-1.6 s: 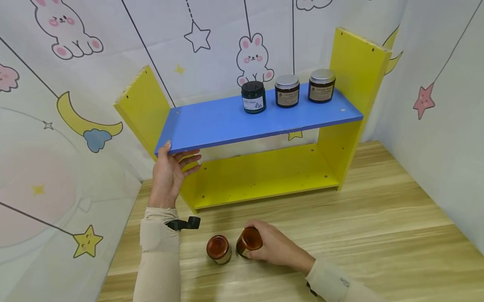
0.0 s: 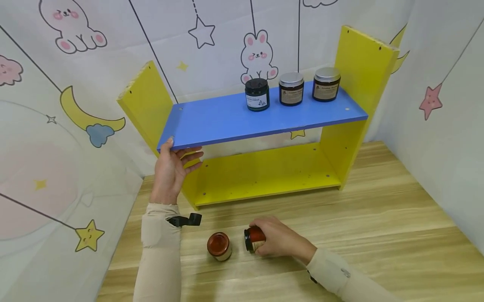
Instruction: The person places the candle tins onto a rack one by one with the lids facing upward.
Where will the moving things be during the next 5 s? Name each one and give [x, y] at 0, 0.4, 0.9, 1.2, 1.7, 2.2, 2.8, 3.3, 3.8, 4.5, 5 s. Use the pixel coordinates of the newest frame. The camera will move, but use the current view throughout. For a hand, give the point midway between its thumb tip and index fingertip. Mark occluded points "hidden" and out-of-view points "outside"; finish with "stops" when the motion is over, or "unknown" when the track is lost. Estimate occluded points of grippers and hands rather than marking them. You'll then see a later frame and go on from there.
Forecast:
amber candle jar with black lid: [256, 239] [255, 241] [256, 238] [258, 237] [257, 239] [257, 240] [257, 239] [257, 239] [259, 233] [258, 216] [260, 195]
right hand: [249, 237] [247, 239] [251, 237] [252, 237] [249, 238] [248, 236] [249, 236] [249, 235] [249, 230] [248, 211] [250, 191]

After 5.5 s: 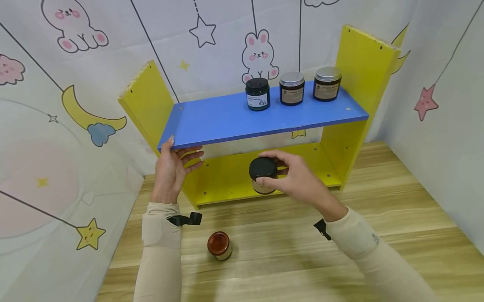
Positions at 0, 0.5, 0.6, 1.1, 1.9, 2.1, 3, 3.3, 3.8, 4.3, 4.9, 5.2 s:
amber candle jar with black lid: [263, 174] [267, 149] [267, 145] [266, 127] [262, 120] [260, 119] [242, 115] [237, 113] [231, 110] [228, 107] [227, 103] [226, 103]
right hand: [253, 169] [258, 143] [258, 138] [258, 119] [253, 112] [249, 111] [229, 109] [224, 107] [217, 103] [214, 99] stops

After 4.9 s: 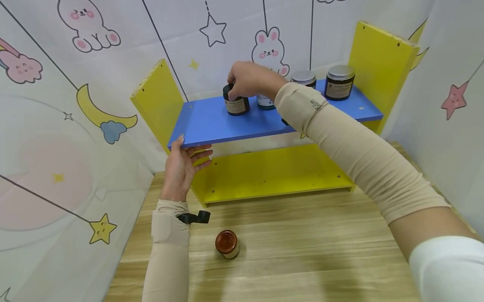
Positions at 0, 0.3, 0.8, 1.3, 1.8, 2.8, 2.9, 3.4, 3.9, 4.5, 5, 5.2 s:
right hand: [225, 92] [225, 93] [225, 86] [234, 116] [238, 184] [230, 232] [229, 235] [223, 241] [219, 241] [218, 243] [224, 241] [228, 239]

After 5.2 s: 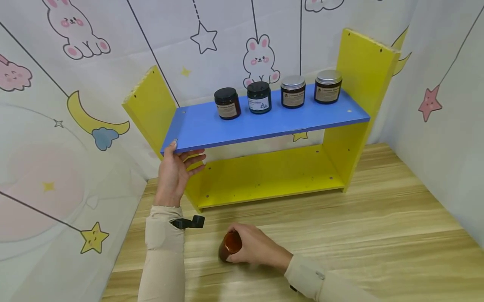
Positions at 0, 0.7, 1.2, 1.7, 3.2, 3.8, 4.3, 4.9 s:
amber candle jar with black lid: [230, 246] [241, 245] [248, 247] [245, 247] [247, 245] stops
right hand: [223, 243] [236, 243] [243, 245] [237, 250] [239, 246] stops

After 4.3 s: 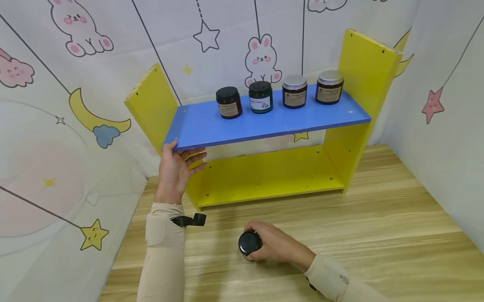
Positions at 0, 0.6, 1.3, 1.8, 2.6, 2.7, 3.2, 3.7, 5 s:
amber candle jar with black lid: [250, 245] [250, 245] [250, 244] [252, 237] [250, 215] [249, 213] [248, 193] [245, 177] [240, 131]
right hand: [241, 243] [241, 242] [241, 240] [242, 232] [242, 211] [241, 208] [239, 190] [237, 171] [233, 124]

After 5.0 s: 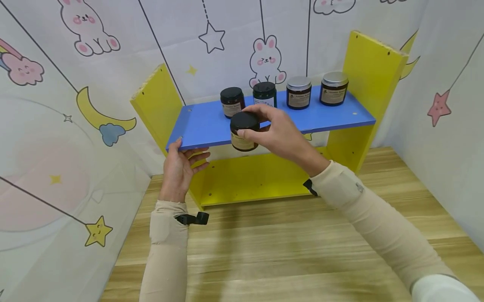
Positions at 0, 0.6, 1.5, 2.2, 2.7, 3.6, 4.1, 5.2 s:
amber candle jar with black lid: [244, 132] [242, 125] [224, 127] [209, 126] [204, 122] [201, 115] [202, 112] [203, 108]
right hand: [237, 124] [234, 117] [214, 119] [198, 118] [192, 117] [194, 110] [195, 107] [211, 104]

